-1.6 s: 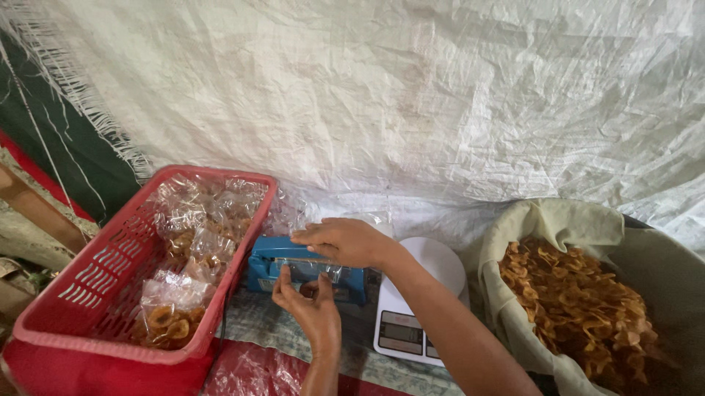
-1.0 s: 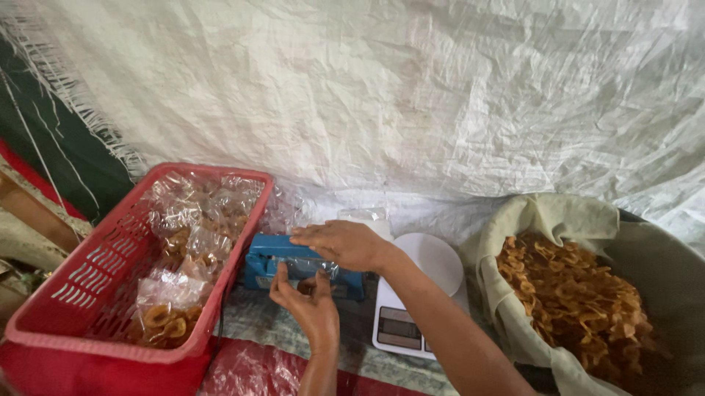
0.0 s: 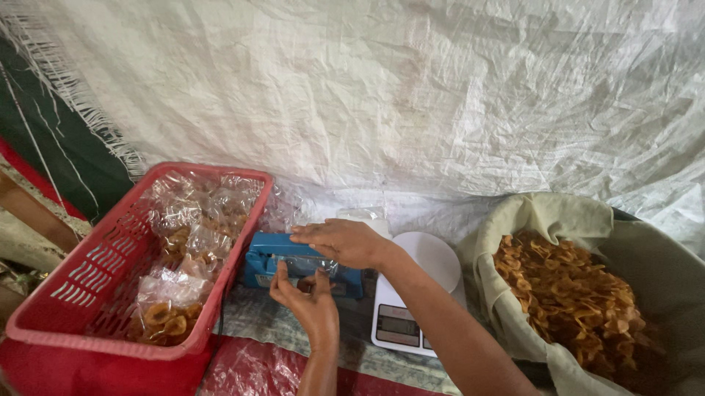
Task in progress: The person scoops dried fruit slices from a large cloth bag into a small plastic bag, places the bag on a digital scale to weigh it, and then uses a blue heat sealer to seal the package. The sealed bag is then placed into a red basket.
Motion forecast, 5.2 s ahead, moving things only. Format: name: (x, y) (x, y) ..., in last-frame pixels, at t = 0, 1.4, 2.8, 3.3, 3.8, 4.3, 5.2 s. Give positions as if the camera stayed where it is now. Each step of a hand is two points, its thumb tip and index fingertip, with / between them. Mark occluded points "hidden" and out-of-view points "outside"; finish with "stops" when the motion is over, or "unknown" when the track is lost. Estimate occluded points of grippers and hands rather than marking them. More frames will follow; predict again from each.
right hand: (311, 248)/(292, 240) (312, 249)/(293, 239) (310, 249)/(293, 239) (311, 249)/(293, 240) (301, 232)/(295, 227) (328, 237)/(321, 228) (284, 194)/(275, 181)

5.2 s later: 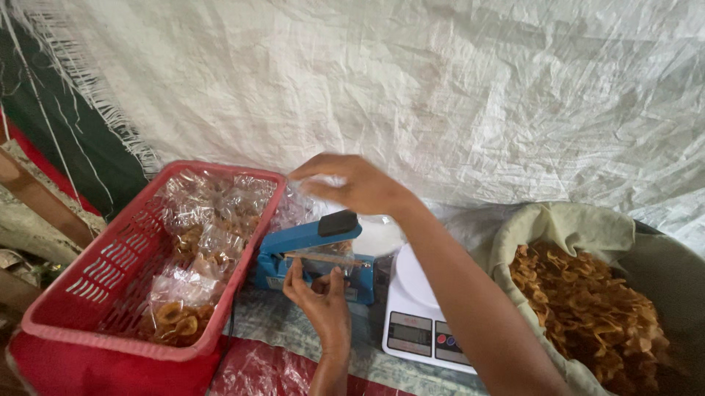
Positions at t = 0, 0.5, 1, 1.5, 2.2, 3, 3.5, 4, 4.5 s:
small clear bag of dried fruit slices: (329, 255) (325, 266) (318, 269) (322, 267) stops
right hand: (307, 193)/(298, 180) (318, 250)/(302, 240) stops

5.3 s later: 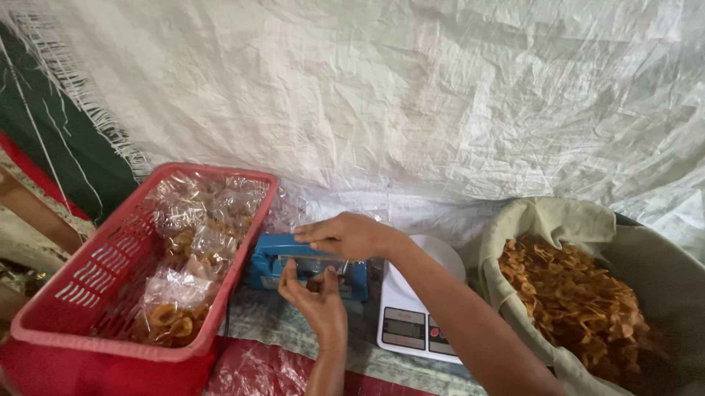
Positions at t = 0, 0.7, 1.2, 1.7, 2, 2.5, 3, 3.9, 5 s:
small clear bag of dried fruit slices: (316, 266) (376, 258) (460, 232) (436, 242) (431, 243) (211, 194) (169, 248) (170, 260) (170, 260)
left hand: (330, 270)/(293, 257) (399, 264)/(359, 242) (449, 248)/(413, 217) (422, 240)/(425, 240) (415, 239)/(415, 233) (252, 242)/(249, 230) (206, 264)/(201, 257) (330, 253)/(329, 244) (437, 241)/(416, 215)
right hand: (312, 247)/(295, 238) (401, 286)/(382, 228) (455, 239)/(452, 215) (434, 238)/(427, 233) (441, 250)/(434, 226) (241, 184)/(247, 168) (182, 241)/(187, 232) (377, 252)/(368, 249) (480, 185)/(485, 186)

